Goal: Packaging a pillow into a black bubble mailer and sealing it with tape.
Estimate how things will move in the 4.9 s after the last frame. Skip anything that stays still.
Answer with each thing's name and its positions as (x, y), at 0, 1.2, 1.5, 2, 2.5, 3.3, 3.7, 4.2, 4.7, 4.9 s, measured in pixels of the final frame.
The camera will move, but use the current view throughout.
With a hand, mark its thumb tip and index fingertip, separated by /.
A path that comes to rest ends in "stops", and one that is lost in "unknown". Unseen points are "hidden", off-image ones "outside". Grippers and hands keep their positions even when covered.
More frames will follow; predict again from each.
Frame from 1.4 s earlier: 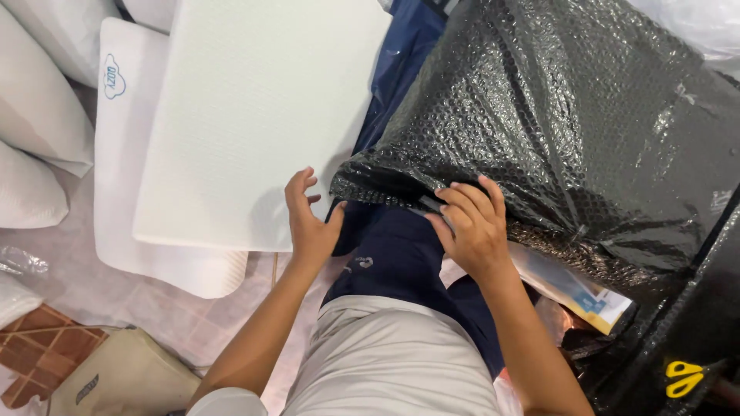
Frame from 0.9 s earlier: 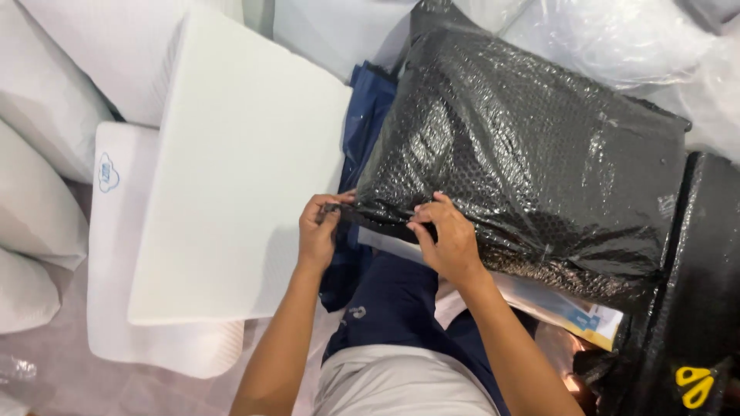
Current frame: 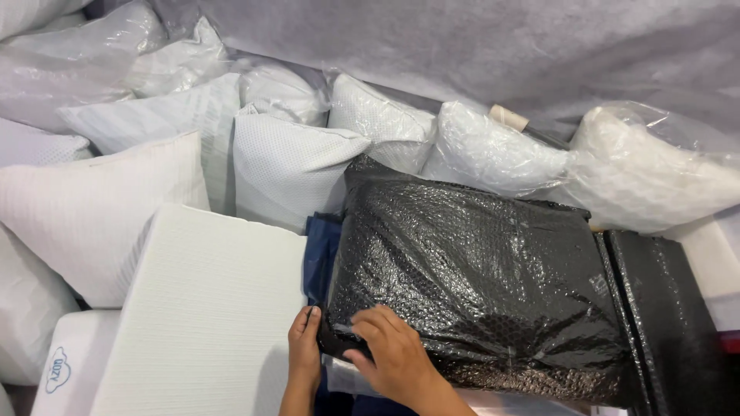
pillow in black bubble wrap: (474, 283) (478, 275) (484, 277) (480, 278) (476, 275) (468, 267) (471, 269) (474, 270) (471, 267) (467, 264)
left hand: (317, 309)/(323, 318) (322, 297)/(331, 310) (316, 299)/(328, 314) (318, 291)/(334, 309) (320, 320)/(318, 315) (330, 324)/(329, 301) (333, 320)/(335, 299) (333, 321)/(339, 301) (339, 322)/(342, 303) (339, 320)/(343, 300)
right hand: (344, 351)/(355, 329) (321, 304)/(323, 277) (329, 299)/(325, 277) (322, 296)/(323, 279) (330, 297)/(326, 278) (336, 294)/(329, 277) (327, 269)/(326, 266) (326, 277)/(328, 275) (329, 284)/(331, 282) (331, 287)/(332, 285)

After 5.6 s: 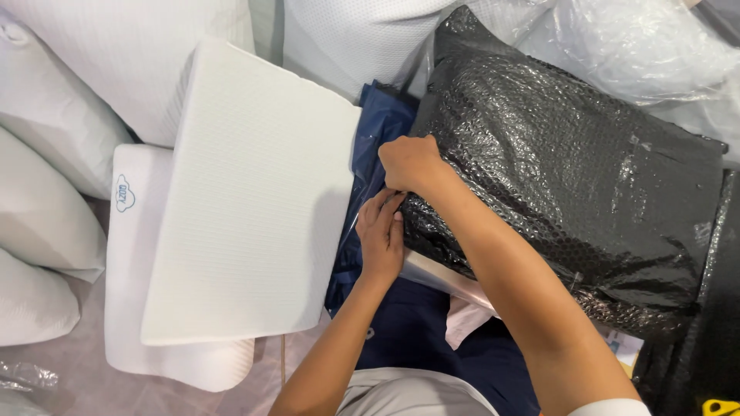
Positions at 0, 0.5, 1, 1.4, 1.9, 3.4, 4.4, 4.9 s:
yellow-handled scissors: (721, 409) (721, 409) (721, 409) (721, 409) (721, 409) outside outside outside
left hand: (395, 211)/(407, 193) (384, 204)/(393, 196) (390, 208)/(399, 196) (397, 212)/(408, 198) (390, 207)/(401, 198) (468, 237)/(446, 202) outside outside
right hand: (399, 169)/(399, 176) (400, 161)/(402, 169) (404, 160)/(403, 163) (400, 166)/(391, 164) (386, 176)/(385, 167) outside outside outside

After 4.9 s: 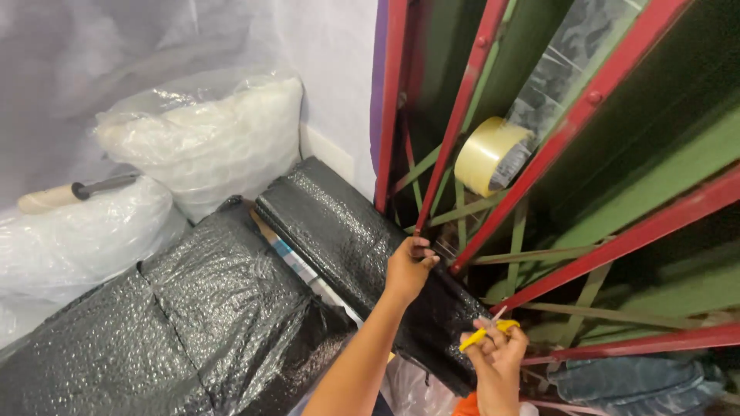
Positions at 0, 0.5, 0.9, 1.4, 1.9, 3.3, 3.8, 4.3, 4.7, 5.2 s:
yellow-handled scissors: (488, 328) (449, 305) (441, 318) (455, 351) (426, 376) (414, 368) (417, 365) (419, 346) (427, 288) (402, 314)
piece of clear tape: (437, 251) (415, 306) (409, 329) (394, 328) (391, 340) (385, 343) (391, 341) (375, 362) (314, 413) outside
left hand: (435, 259)/(427, 246) (412, 314)/(403, 300) (408, 342)/(404, 337) (389, 334)/(388, 334) (386, 338)/(384, 337) (382, 342)/(380, 340) (388, 343)/(386, 341) (371, 359)/(366, 357) (306, 409)/(296, 411) outside
right hand: (468, 343)/(501, 328) (431, 321)/(462, 307) (421, 331)/(448, 320) (442, 364)/(456, 344) (436, 400)/(444, 392) (423, 381)/(431, 379) (423, 376)/(428, 375) (429, 371)/(441, 353) (434, 300)/(446, 290) outside

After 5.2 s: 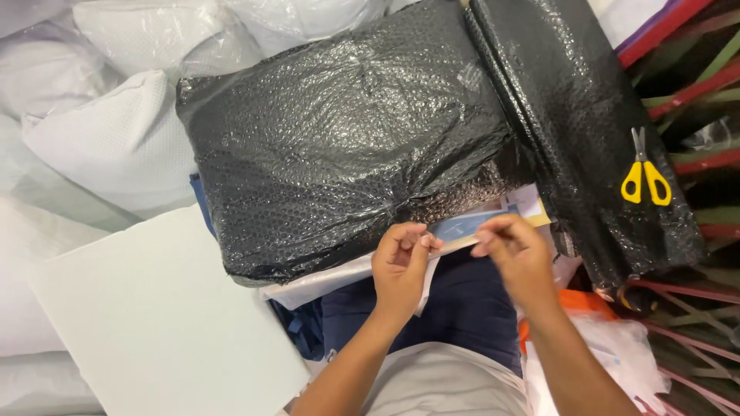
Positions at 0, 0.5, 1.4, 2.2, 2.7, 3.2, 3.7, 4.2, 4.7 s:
yellow-handled scissors: (643, 173) (643, 173) (643, 173) (643, 175) (649, 177) (524, 247) (415, 302) (417, 293) (430, 282)
piece of clear tape: (432, 240) (378, 260) (419, 262) (387, 257) (390, 249) (394, 257) (383, 264) (390, 269) (380, 266)
left hand: (430, 238)/(428, 229) (369, 260)/(365, 250) (408, 265)/(407, 256) (380, 256)/(381, 258) (385, 250)/(387, 249) (383, 260)/(385, 261) (375, 265)/(378, 267) (381, 267)/(383, 267) (380, 277)/(381, 272)
right hand: (483, 232)/(482, 227) (389, 260)/(388, 257) (431, 261)/(430, 258) (637, 188)/(667, 189) (645, 193)/(667, 200) (515, 243)/(519, 256) (414, 318)/(425, 305) (418, 307)/(427, 301) (436, 295)/(451, 296)

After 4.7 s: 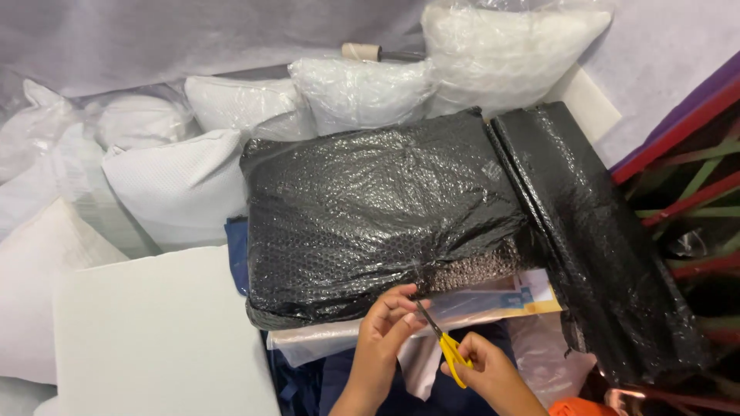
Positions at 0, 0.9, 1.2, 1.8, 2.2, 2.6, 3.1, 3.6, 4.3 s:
yellow-handled scissors: (447, 344) (517, 337) (647, 278) (649, 285) stops
piece of clear tape: (414, 305) (394, 303) (382, 330) (391, 376) (373, 387) (354, 384) (344, 374) (350, 365) (337, 292)
left hand: (413, 315)/(414, 311) (384, 311)/(403, 302) (373, 331)/(389, 319) (391, 384)/(408, 367) (376, 396)/(398, 371) (361, 394)/(383, 367) (349, 389)/(371, 354) (329, 366)/(364, 341) (314, 313)/(303, 289)
right hand: (450, 362)/(466, 364) (529, 353)/(528, 338) (644, 293)/(664, 296) (412, 379)/(389, 368) (374, 390)/(376, 396) (360, 384)/(353, 392) (348, 388)/(341, 383) (347, 371)/(347, 372) (340, 292)/(339, 282)

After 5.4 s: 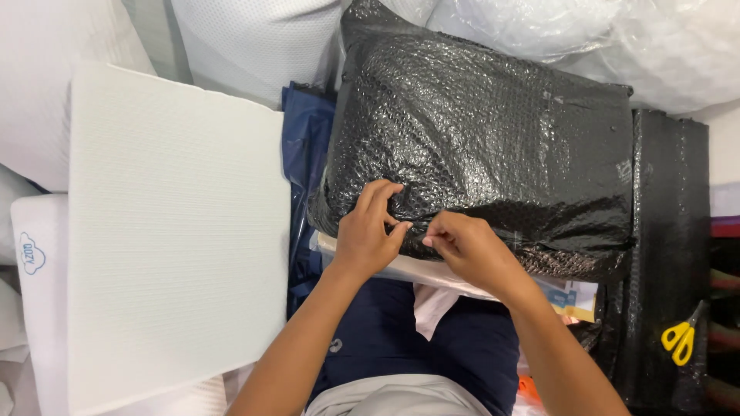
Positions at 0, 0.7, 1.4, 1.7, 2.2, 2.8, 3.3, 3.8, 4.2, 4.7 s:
piece of clear tape: (422, 240) (420, 225) (423, 223) hidden hidden hidden hidden hidden hidden hidden
left hand: (406, 224)/(401, 190) (409, 226)/(404, 192) (408, 229)/(403, 192) (400, 237)/(404, 212) (512, 286)/(522, 261) (529, 301)/(552, 305) (593, 282)/(608, 259) (589, 251)/(576, 245) (595, 248)/(599, 238) (566, 250)/(587, 244)
right hand: (433, 246)/(432, 241) (427, 230)/(430, 227) (431, 221)/(442, 212) (478, 261)/(483, 256) (532, 288)/(537, 285) (597, 328)/(592, 325) (642, 281)/(665, 279) (603, 249)/(629, 238) (603, 247)/(634, 231) (625, 260)/(631, 259)

